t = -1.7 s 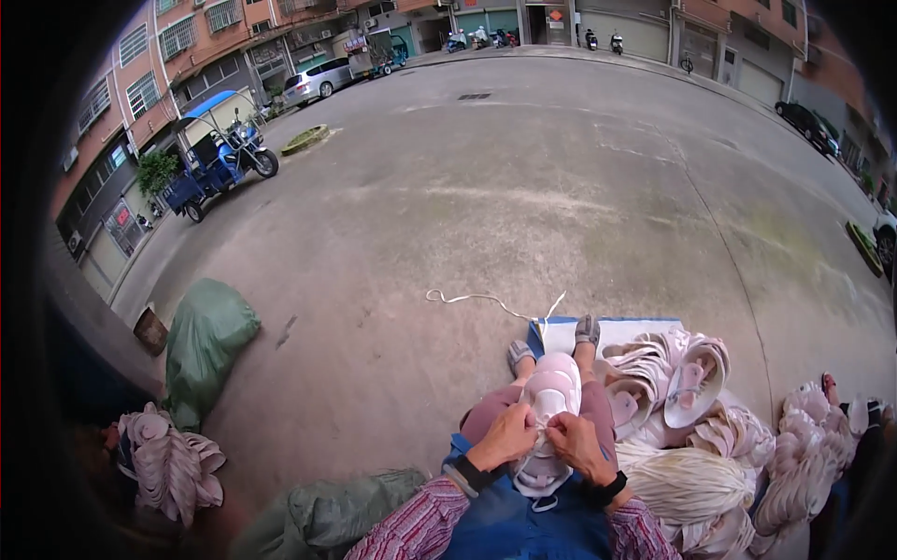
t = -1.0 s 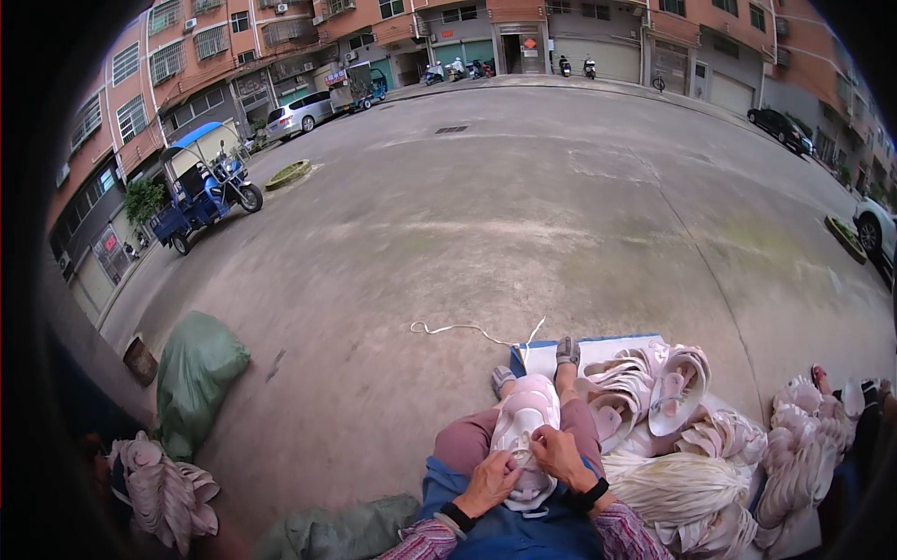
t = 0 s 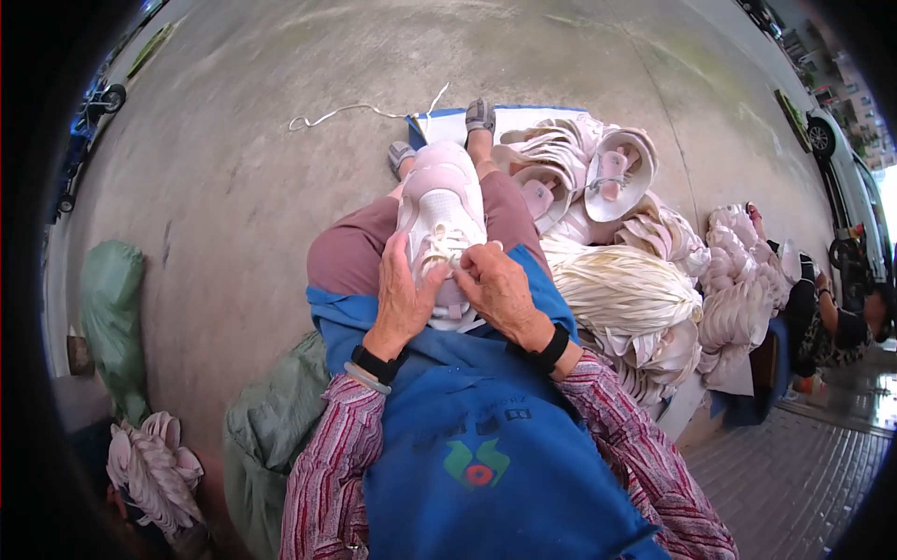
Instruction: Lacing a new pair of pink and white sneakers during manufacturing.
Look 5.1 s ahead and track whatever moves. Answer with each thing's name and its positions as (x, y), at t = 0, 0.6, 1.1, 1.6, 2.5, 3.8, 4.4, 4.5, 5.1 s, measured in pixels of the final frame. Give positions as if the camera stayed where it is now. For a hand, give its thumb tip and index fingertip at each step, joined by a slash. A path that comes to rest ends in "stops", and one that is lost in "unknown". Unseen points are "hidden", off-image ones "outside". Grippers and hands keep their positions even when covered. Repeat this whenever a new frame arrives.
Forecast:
left hand: (435, 269)/(398, 234) (428, 254)/(399, 224) (442, 462)/(448, 453) outside outside outside outside unknown
right hand: (461, 275)/(467, 266) (441, 251)/(450, 245) (449, 264)/(459, 254) (461, 259)/(473, 252) stops

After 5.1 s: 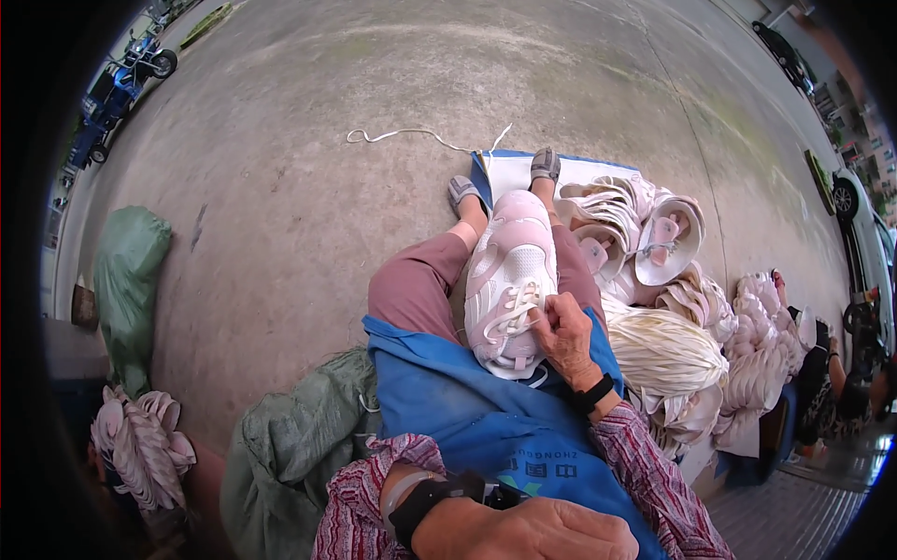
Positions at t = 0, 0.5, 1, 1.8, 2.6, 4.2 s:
left hand: outside outside outside outside outside (476, 320)/(449, 285)
right hand: (532, 311)/(545, 309) (532, 312)/(544, 310) (532, 313)/(544, 310) (532, 312)/(545, 310) (533, 311)/(545, 309) (525, 301)/(551, 263)

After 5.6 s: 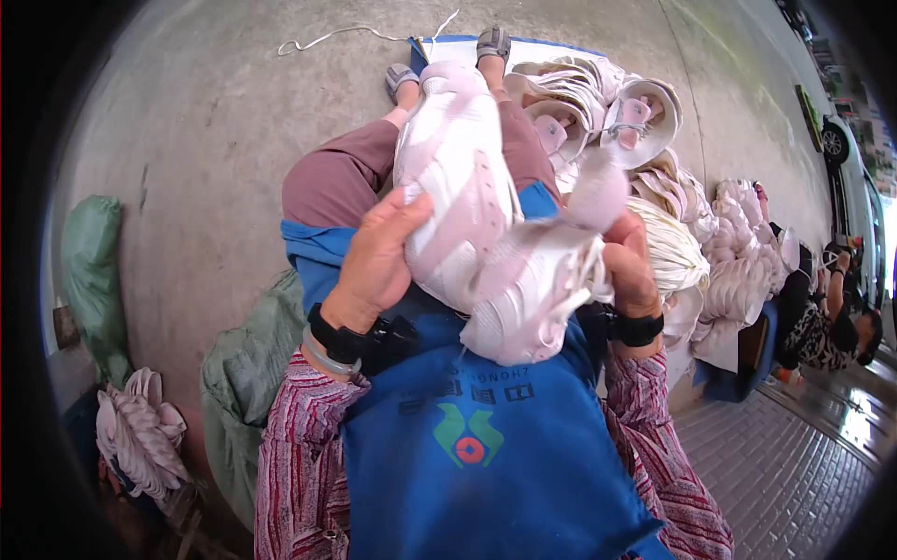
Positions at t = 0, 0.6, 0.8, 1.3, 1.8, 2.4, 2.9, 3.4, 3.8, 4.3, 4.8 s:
laced pink and white sneaker upper: (540, 277) (559, 190) (453, 169) hidden hidden hidden hidden hidden hidden hidden hidden
unlaced pink and white sneaker upper: (455, 203) (293, 218) (308, 213) (444, 178) (443, 174) (451, 178) (444, 156) (447, 137) (448, 157) (448, 162) (442, 166)
left hand: (423, 200)/(440, 174) (258, 255)/(290, 231) (270, 246)/(302, 227) (373, 155)/(405, 154) (381, 152)/(399, 162) (432, 185)/(405, 156) (416, 172)/(388, 138) (425, 129)/(401, 105) (417, 162)/(400, 123) (396, 179)/(400, 123) (403, 193)/(397, 135)
right hand: (593, 252)/(568, 200) (618, 179)/(600, 167) (481, 158)/(488, 132) (489, 109)/(488, 94) (479, 194)/(504, 142) (490, 208)/(502, 153) (480, 171)/(487, 137) (467, 149)/(477, 122) (489, 176)/(490, 140) (494, 176)/(495, 147) (483, 196)/(483, 152)

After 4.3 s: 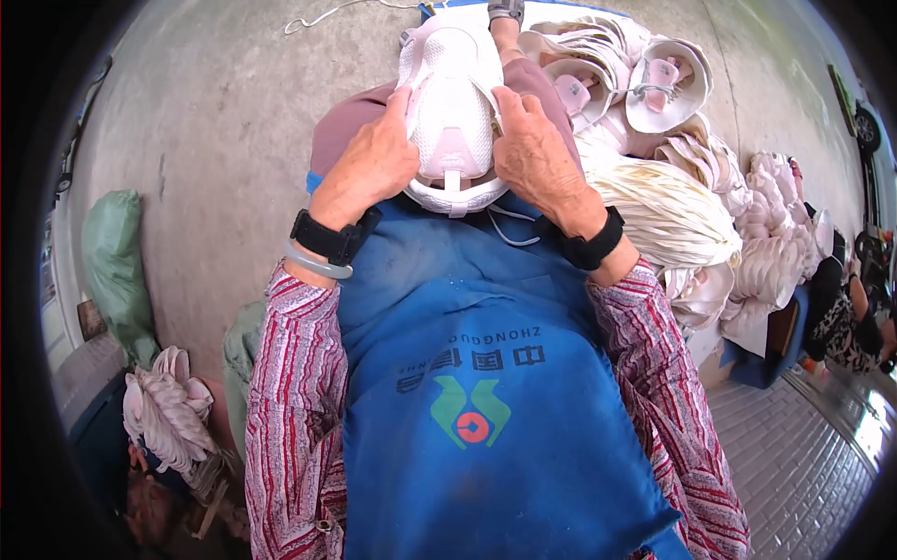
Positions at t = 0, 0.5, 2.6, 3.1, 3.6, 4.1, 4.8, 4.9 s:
white flat shoelace: hidden hidden hidden hidden hidden (754, 282) (834, 309) (774, 208)
left hand: (397, 144)/(400, 87) (406, 158)/(397, 99) (441, 187)/(450, 105) (437, 189)/(423, 99) (434, 196)/(424, 109) (433, 187)/(428, 105) (426, 200)/(425, 114) (440, 200)/(431, 108)
right hand: (502, 135)/(501, 105) (493, 157)/(488, 111) (742, 245)/(739, 240) (731, 249)/(729, 246) (734, 252)/(732, 251) (767, 313)/(766, 310) (882, 327)/(895, 320) (790, 239)/(796, 214)

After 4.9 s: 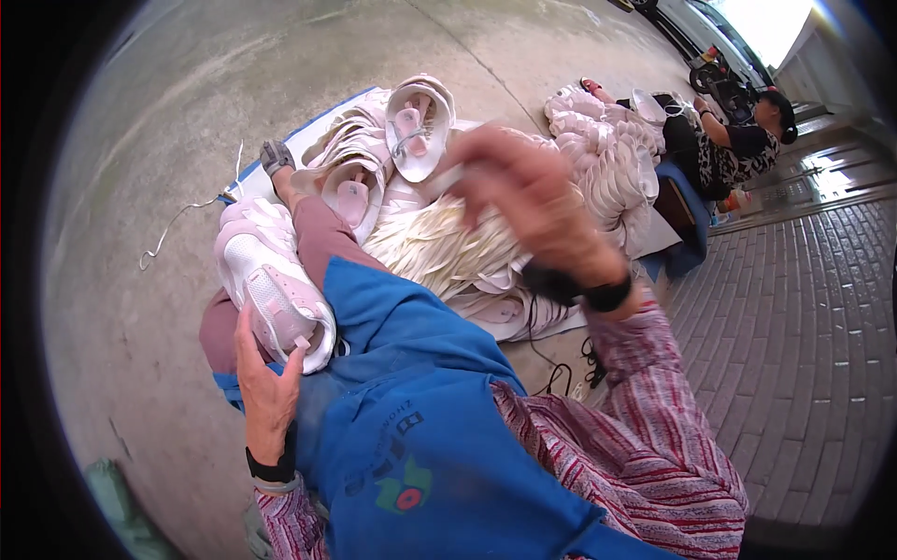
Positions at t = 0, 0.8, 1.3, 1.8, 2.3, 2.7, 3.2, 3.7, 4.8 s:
white flat shoelace: (446, 182) (485, 268) (419, 326) (348, 296) (163, 408) (294, 367) (292, 371) (326, 368) (313, 388)
left hand: (294, 354)/(244, 300) (392, 336)/(372, 287) (385, 324)/(394, 338) (183, 372)/(202, 383) (170, 427)/(185, 407) (400, 392)/(408, 390) (245, 366)/(258, 333) (214, 383)/(233, 368) (214, 442)/(233, 429)
right hand: (487, 183)/(467, 164) (373, 329)/(358, 327) (432, 270)/(407, 241) (522, 205)/(518, 203) (512, 195)/(507, 194) (313, 368)/(308, 388) (388, 366)/(395, 378) (430, 296)/(438, 296) (375, 222)/(367, 227)

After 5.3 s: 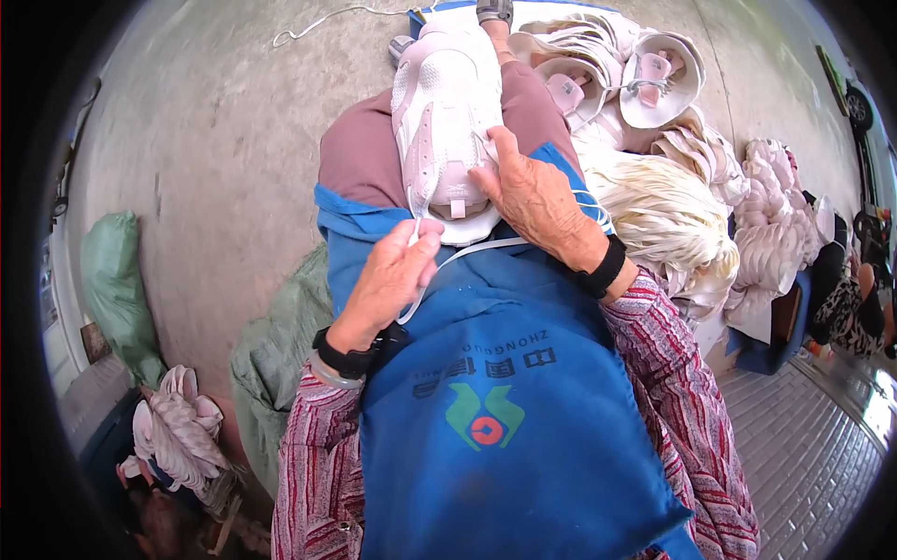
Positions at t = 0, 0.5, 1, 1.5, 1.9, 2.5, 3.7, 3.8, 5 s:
white flat shoelace: (476, 248) (483, 232) (513, 216) (521, 220) (524, 217) (525, 213) (533, 214) stops
left hand: (433, 232)/(440, 234) (422, 195)/(440, 211) (383, 174)/(397, 196) (442, 153)/(417, 154) (433, 123)/(414, 127) (444, 125)/(423, 129) (450, 120)/(423, 124) (450, 119)/(423, 124) (455, 114)/(423, 124)
right hand: (475, 177)/(496, 143) (494, 157)/(502, 129) (513, 116)/(511, 110) (488, 112)/(490, 110) (475, 109)/(478, 106) (484, 110)/(487, 107) (485, 100)/(487, 100) (485, 98)/(487, 98) (479, 104)/(480, 113)

